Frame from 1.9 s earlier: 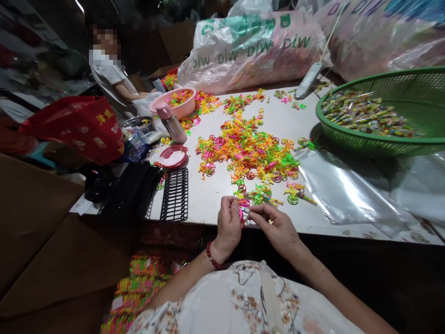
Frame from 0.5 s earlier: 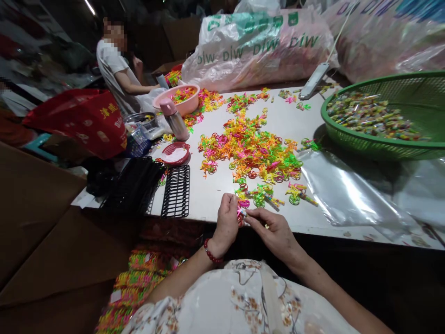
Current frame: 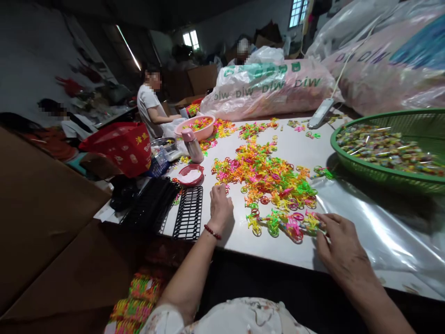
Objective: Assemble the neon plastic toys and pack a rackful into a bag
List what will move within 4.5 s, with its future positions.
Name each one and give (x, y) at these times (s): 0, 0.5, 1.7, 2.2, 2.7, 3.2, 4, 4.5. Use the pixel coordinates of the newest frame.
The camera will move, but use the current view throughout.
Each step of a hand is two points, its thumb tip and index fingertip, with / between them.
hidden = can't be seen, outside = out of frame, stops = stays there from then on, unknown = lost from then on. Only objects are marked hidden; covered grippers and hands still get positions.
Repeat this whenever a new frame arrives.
yellow toy bicycle: hidden (210, 184) (255, 236) (255, 232) (255, 232) (278, 225) hidden hidden
left hand: (229, 197)/(230, 189) (212, 180)/(211, 182) (256, 225)/(258, 231) (252, 223)/(252, 231) (251, 224)/(251, 233) (241, 214)/(242, 218) (237, 201)/(237, 198) (245, 203)/(245, 203)
right hand: (313, 229)/(311, 214) (281, 231)/(275, 229) (262, 231)/(261, 221) (261, 238)/(260, 246) (261, 241)/(259, 248) (290, 238)/(287, 236) (251, 233)/(248, 224) (256, 234)/(251, 229)

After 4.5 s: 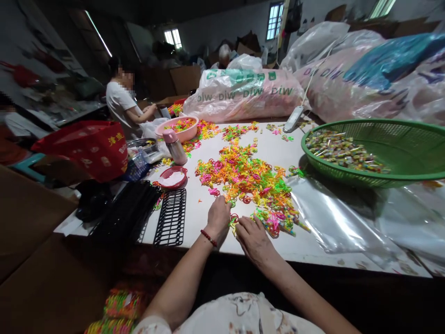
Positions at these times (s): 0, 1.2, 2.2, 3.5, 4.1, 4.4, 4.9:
pile of neon toy bicycles: (242, 174) (242, 174) (242, 174) (219, 166) (220, 171) stops
handful of candy tubes: hidden hidden hidden (360, 158) (342, 153) (331, 150) (274, 179)
yellow toy bicycle with red wheels: hidden hidden hidden hidden hidden (256, 184) (237, 188)
right hand: (239, 233)/(234, 228) (243, 243)/(240, 222) (340, 165)/(344, 155) (343, 163)/(343, 156) unknown

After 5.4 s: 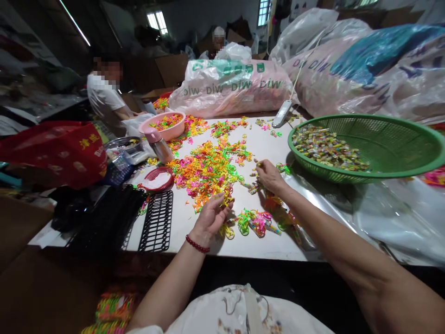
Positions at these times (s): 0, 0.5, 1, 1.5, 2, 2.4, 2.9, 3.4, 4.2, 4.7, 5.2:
yellow toy bicycle with red wheels: (225, 201) (223, 208) (224, 222) (224, 230) (229, 233) (230, 234) (231, 233) (236, 227) hidden hidden hidden
candy tube: hidden (246, 200) (237, 222) (236, 233) (236, 234) (237, 238) (237, 240) (245, 234) hidden hidden hidden
left hand: (225, 195)/(223, 196) (225, 206)/(223, 199) (223, 212)/(218, 206) (225, 215)/(223, 210) (228, 216)/(225, 211) (230, 217)/(227, 213) (228, 220)/(227, 215) unknown
right hand: (256, 169)/(254, 168) (245, 202)/(246, 197) (239, 220)/(241, 221) (235, 232)/(232, 229) (235, 234)/(236, 239) (240, 231)/(242, 237) (241, 233)/(242, 239) (247, 233)/(245, 235) (217, 207)/(215, 205) (272, 205)/(273, 198) (250, 219)/(251, 227)

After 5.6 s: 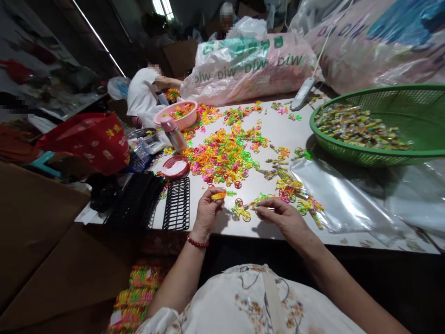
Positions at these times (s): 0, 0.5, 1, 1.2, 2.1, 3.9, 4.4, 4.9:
orange toy bicycle: (221, 196) (241, 208) (243, 213) (245, 215) (245, 219) hidden hidden hidden
candy tube: (256, 208) (252, 211) (252, 213) (252, 216) (255, 221) hidden hidden hidden
left hand: (226, 199)/(222, 194) (241, 201)/(238, 199) (243, 199)/(243, 206) (244, 200)/(243, 209) (240, 196)/(242, 204) (228, 201)/(225, 199) (208, 174)/(211, 170) unknown
right hand: (258, 208)/(257, 207) (255, 208)/(255, 207) (254, 210)/(254, 209) (253, 214)/(252, 211) (263, 218)/(256, 213) unknown

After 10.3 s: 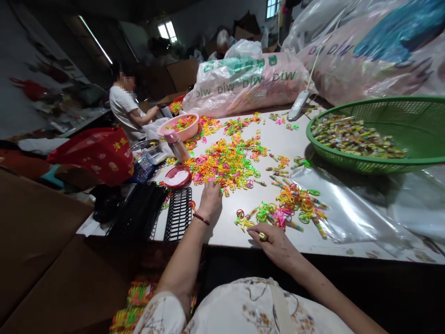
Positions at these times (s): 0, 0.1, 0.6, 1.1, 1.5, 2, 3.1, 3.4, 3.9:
candy tube: (262, 236) (264, 234) (263, 231) (258, 226) (258, 219) (258, 222) (254, 236) (286, 215) hidden
green toy bicycle: (221, 186) (220, 185) (224, 198) (230, 202) (249, 217) (251, 222) (250, 231) (275, 210) hidden
left hand: (221, 192)/(221, 191) (221, 190)/(222, 190) (221, 195)/(219, 192) (232, 195)/(227, 193) (250, 206)/(247, 209) (248, 207)/(247, 211) (248, 214)/(247, 222) (239, 213)/(241, 210) (217, 200)/(222, 195)
right hand: (250, 230)/(246, 235) (252, 230)/(248, 234) (251, 229)/(249, 231) (255, 222)/(249, 220) (257, 219)/(253, 216) (257, 222)/(254, 217) (255, 237)/(252, 236) (288, 216)/(285, 211) (264, 185)/(264, 186)

